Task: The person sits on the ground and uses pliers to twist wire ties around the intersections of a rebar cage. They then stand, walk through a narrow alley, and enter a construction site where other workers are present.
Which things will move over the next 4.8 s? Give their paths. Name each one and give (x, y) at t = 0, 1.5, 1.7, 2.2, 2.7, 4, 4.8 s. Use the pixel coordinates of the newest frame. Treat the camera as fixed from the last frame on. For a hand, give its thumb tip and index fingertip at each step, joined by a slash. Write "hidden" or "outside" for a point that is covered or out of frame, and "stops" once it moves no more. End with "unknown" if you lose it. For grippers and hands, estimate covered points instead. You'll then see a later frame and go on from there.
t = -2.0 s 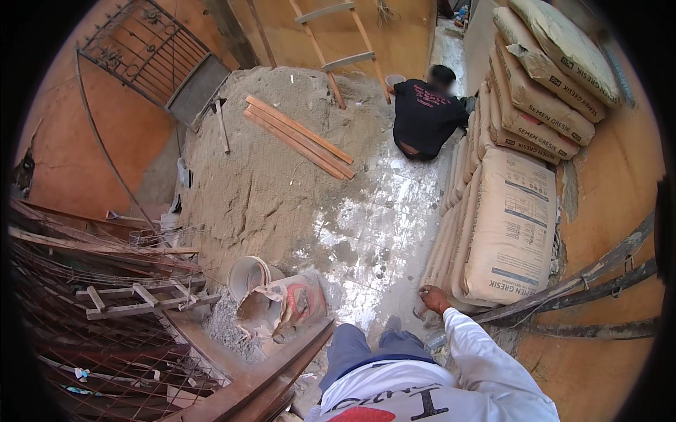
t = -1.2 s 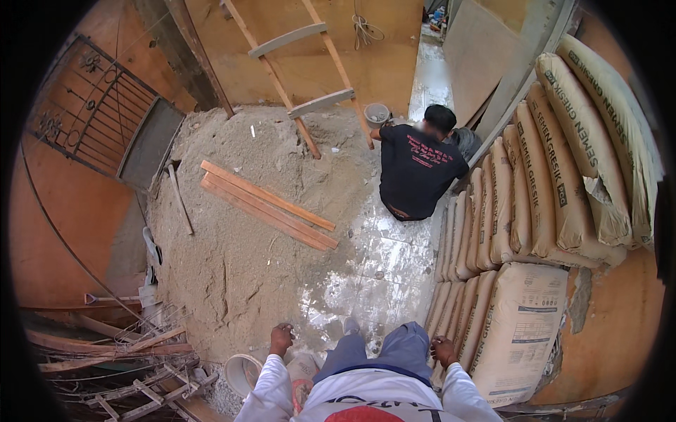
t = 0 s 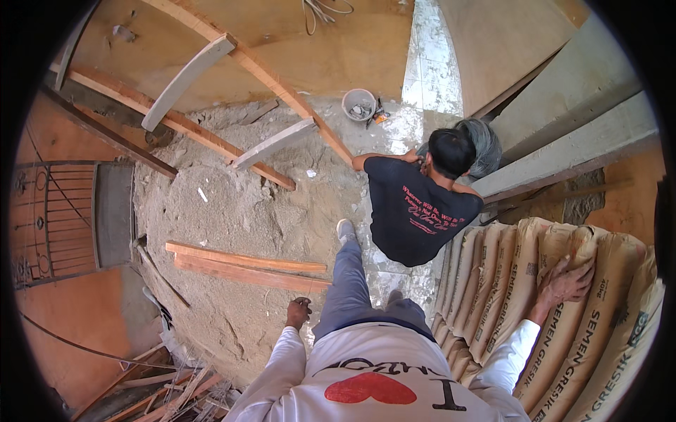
left hand: (307, 300)/(310, 303) (315, 179)/(317, 183) (321, 176)/(323, 180) (304, 184)/(305, 189) (297, 187)/(300, 191) (333, 194)/(337, 189) (375, 104)/(374, 103)
right hand: (571, 254)/(593, 257) (530, 338)/(534, 338) (431, 346)/(431, 348) (387, 263)/(383, 265) (411, 235)/(408, 239) (467, 199)/(467, 205) (478, 106)/(477, 109)

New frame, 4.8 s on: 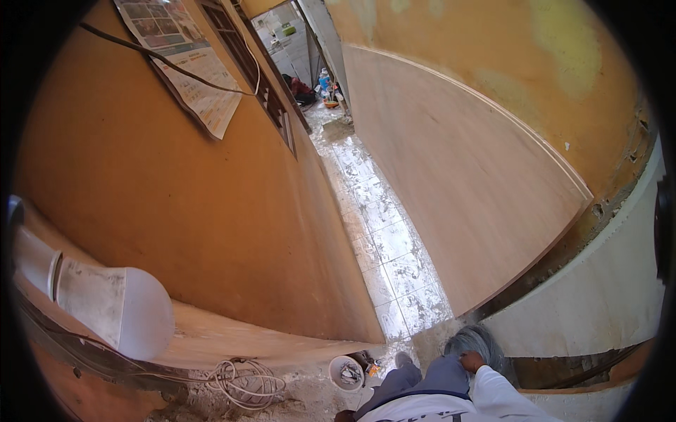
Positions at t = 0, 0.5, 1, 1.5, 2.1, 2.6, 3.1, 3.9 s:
left hand: (357, 412)/(356, 408) (363, 360)/(362, 359) (374, 302)/(372, 304) (349, 245)/(350, 250) (324, 185)/(327, 188) (328, 175)/(330, 178) (313, 144)/(315, 147) (315, 128)/(316, 131)
right hand: (460, 360)/(461, 357) (473, 311)/(471, 308) (434, 198)/(434, 201) (438, 212)/(437, 211) (404, 171)/(404, 173) (385, 146)/(386, 150) (372, 130)/(373, 134) (351, 105)/(352, 107)

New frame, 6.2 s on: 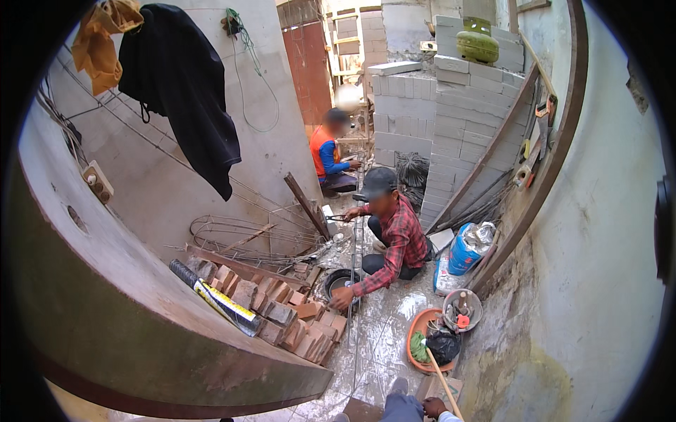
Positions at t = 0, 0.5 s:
left hand: outside (346, 396)/(347, 398)
right hand: (422, 405)/(422, 405) (471, 359)/(469, 360)

